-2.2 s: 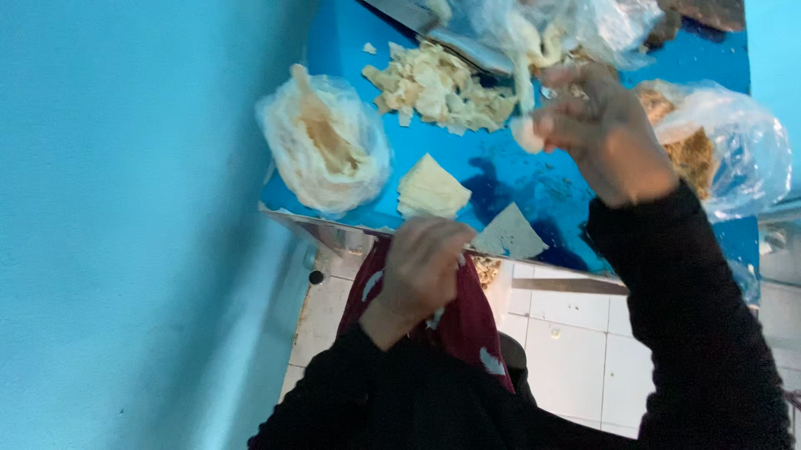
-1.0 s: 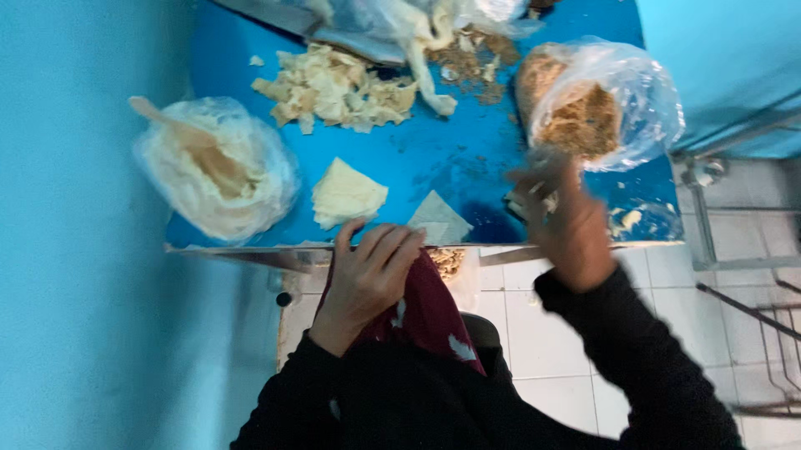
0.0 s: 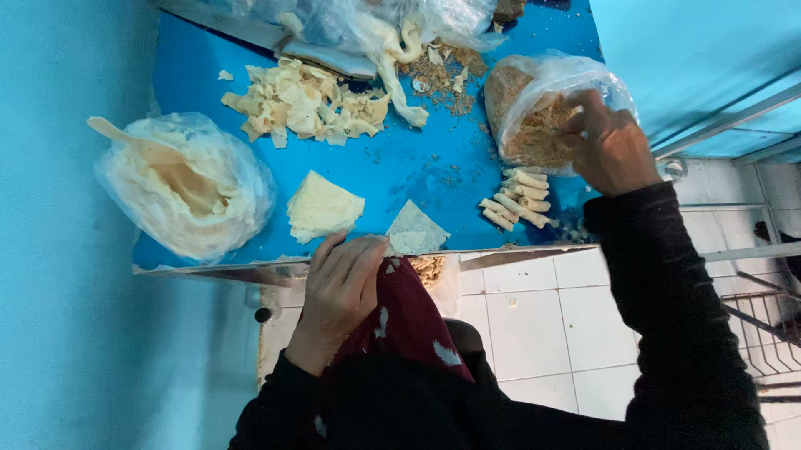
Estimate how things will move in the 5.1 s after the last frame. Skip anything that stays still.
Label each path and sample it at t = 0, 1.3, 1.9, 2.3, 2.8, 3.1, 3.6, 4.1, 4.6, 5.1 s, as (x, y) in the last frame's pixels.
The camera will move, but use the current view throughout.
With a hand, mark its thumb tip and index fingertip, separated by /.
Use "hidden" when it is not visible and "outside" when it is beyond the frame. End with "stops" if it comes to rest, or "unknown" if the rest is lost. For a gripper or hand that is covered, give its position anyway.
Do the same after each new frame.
thin triangular pastry wrapper: (416, 229) (416, 229) (413, 229) (421, 225) (425, 224) (432, 223) (424, 218) (426, 213) (424, 217) (425, 220)
left hand: (377, 255)/(384, 240) (376, 249)/(377, 234) (401, 243)/(390, 234) (401, 239)/(392, 235) (400, 238)/(397, 229) (402, 255)/(412, 233) (417, 252)/(422, 235) (419, 230)/(415, 228) (410, 250)/(412, 237) (418, 216)/(412, 217)
right hand: (568, 131)/(572, 105) (566, 135)/(590, 101) (416, 230)/(416, 193) (451, 233)/(434, 197) (462, 225)/(455, 191) (472, 228)/(459, 186) (446, 235)/(434, 201) (437, 237)/(433, 194) (440, 238)/(442, 205) (433, 222)/(425, 175)

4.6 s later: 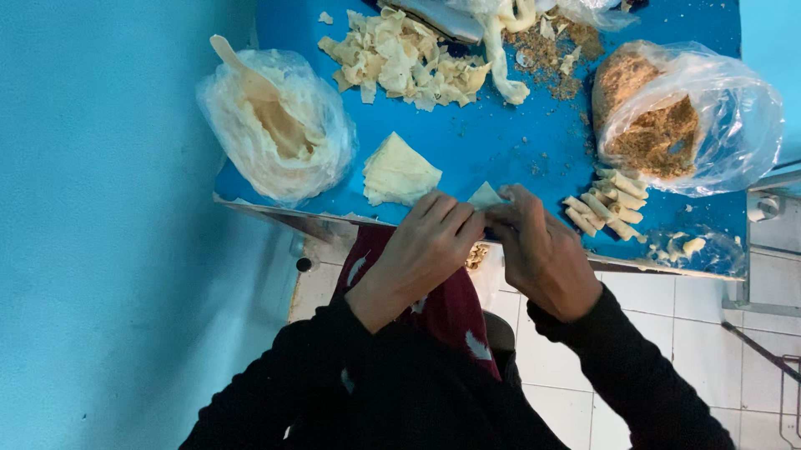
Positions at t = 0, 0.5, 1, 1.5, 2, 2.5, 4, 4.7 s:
thin triangular pastry wrapper: (486, 202) (484, 206) (483, 206) (488, 213) (472, 200) (602, 178) (605, 192) hidden
thin triangular pastry wrapper: hidden hidden hidden hidden hidden (402, 169) (485, 215) (485, 215)
left hand: (465, 233)/(470, 220) (479, 201)/(473, 199) (467, 222)/(469, 214) (478, 253)/(470, 218) (396, 182)/(380, 136) (379, 163)/(371, 159) (442, 242)/(455, 232) (447, 240)/(462, 227)
right hand: (499, 227)/(511, 194) (496, 209)/(499, 158) (497, 218)/(505, 179) (520, 257)/(511, 218) (485, 213)/(496, 154) (631, 198)/(678, 157) (727, 306)/(691, 250) (701, 274)/(674, 246)

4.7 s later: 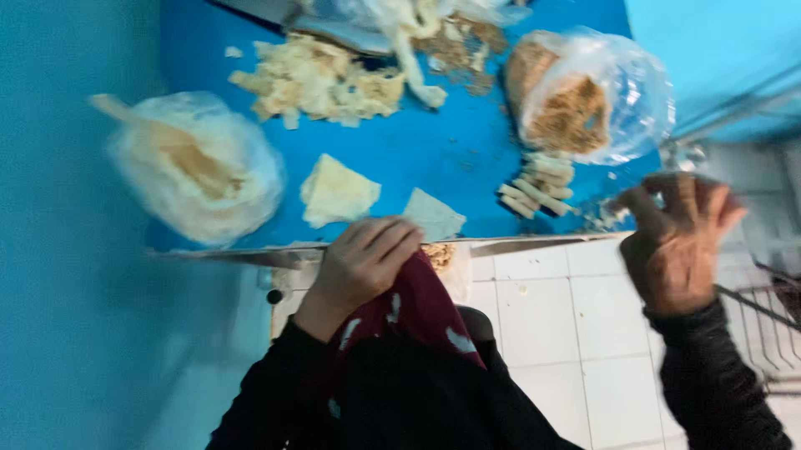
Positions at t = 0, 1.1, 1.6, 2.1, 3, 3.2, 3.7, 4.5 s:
left hand: (406, 246)/(417, 230) (413, 243)/(422, 234) (412, 244)/(413, 233) (418, 247)/(415, 234) (406, 236)/(389, 222) (407, 237)/(391, 226) (413, 232)/(399, 224) (416, 226)/(405, 223)
right hand: (640, 232)/(612, 211) (583, 148)/(562, 135) (565, 130)/(556, 113) (608, 112)/(591, 84) (574, 133)/(594, 98) (578, 129)/(585, 100) (489, 182)/(498, 142) (475, 218)/(474, 172)

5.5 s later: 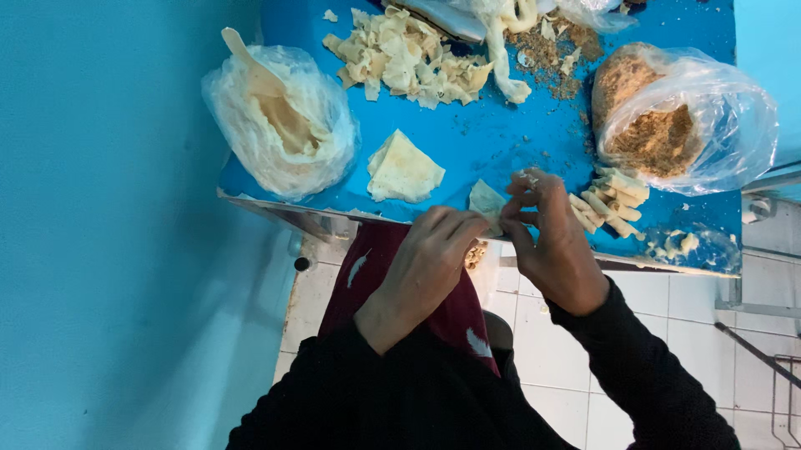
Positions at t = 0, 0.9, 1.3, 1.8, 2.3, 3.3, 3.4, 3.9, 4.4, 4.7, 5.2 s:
thin triangular pastry wrapper: (487, 206) (480, 200) (481, 207) (477, 194) (481, 217) (558, 185) (563, 184) (566, 184) stops
thin triangular pastry wrapper: hidden hidden hidden hidden hidden (402, 169) (408, 168) (482, 207) (481, 215) (469, 205) (469, 205)
left hand: (469, 242)/(485, 220) (470, 240)/(475, 219) (467, 207)/(469, 208) (459, 219)/(465, 209) (457, 255)/(462, 219) (385, 165)/(380, 162) (391, 168)/(389, 161) (464, 187)/(461, 160) (470, 245)/(489, 203) (452, 240)/(460, 204) (451, 245)/(450, 206)
right hand: (506, 225)/(520, 182) (499, 227)/(498, 180) (493, 213)/(493, 158) (497, 214)/(493, 173) (509, 242)/(507, 215) (578, 205)/(575, 148) (576, 198)/(584, 144) (504, 201)/(549, 129) (699, 295)/(713, 251) (734, 322)/(721, 280) (707, 296)/(662, 245)

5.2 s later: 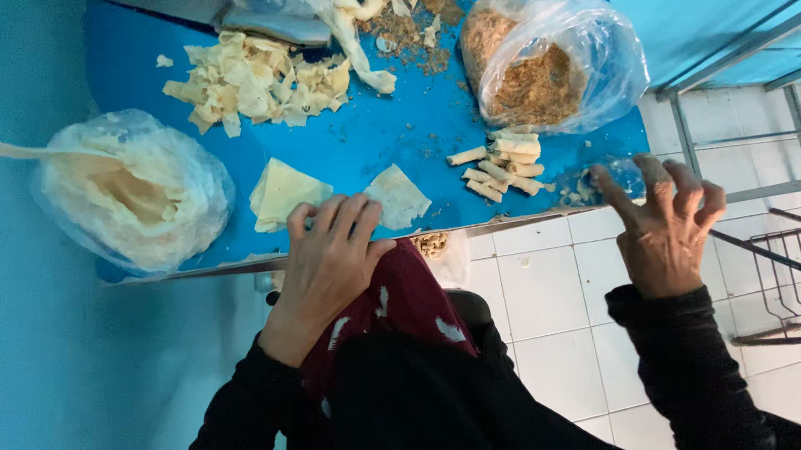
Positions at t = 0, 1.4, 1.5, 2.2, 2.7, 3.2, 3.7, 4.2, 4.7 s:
thin triangular pastry wrapper: (397, 198) (430, 208) (431, 211) (414, 205) (414, 205) (414, 205) (414, 205) (410, 205) (416, 201)
left hand: (394, 243)/(378, 207) (414, 236)/(419, 212) (416, 238)/(424, 209) (409, 232)/(412, 213) (404, 229)/(398, 212) (405, 235)/(400, 220) (404, 230)/(397, 223) (410, 229)/(402, 228) (410, 229)/(408, 214)
right hand: (653, 213)/(598, 177) (476, 192)/(405, 183) (471, 184)/(406, 178) (524, 177)/(493, 170) (573, 81)/(561, 53) (567, 86)/(565, 57) (479, 166)/(478, 121) (450, 211)/(421, 184) (459, 198)/(453, 152)

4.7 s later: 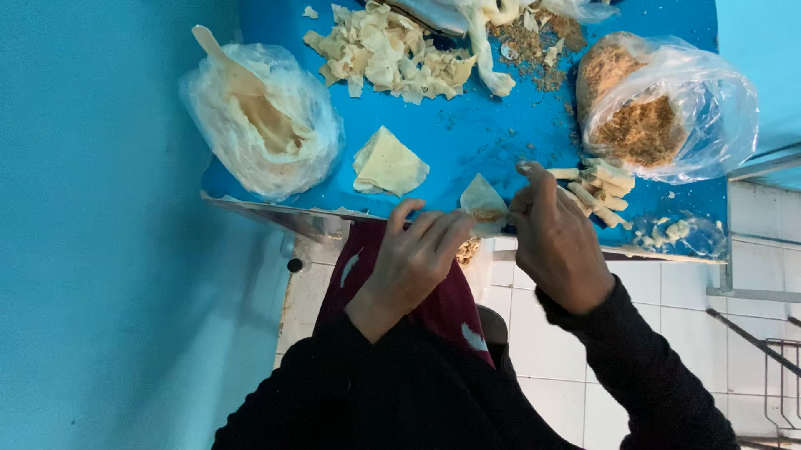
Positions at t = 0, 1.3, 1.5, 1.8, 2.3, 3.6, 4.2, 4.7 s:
thin triangular pastry wrapper: (483, 206) (479, 196) (480, 198) (483, 204) (479, 191) (474, 192) (554, 179) hidden
thin triangular pastry wrapper: hidden hidden hidden hidden hidden hidden (400, 156) (479, 208)
left hand: (462, 232)/(466, 217) (469, 225)/(475, 217) (475, 225)/(474, 217) (480, 200)/(477, 198) (467, 212)/(472, 201) (424, 186)/(404, 141) (393, 155)/(379, 149) (466, 201)/(464, 174)
right hand: (517, 216)/(528, 170) (497, 218)/(495, 169) (496, 231)/(504, 181) (496, 204)/(500, 143) (500, 211)/(498, 158) (523, 210)/(510, 135) (576, 191)/(591, 136) (506, 200)/(551, 132)

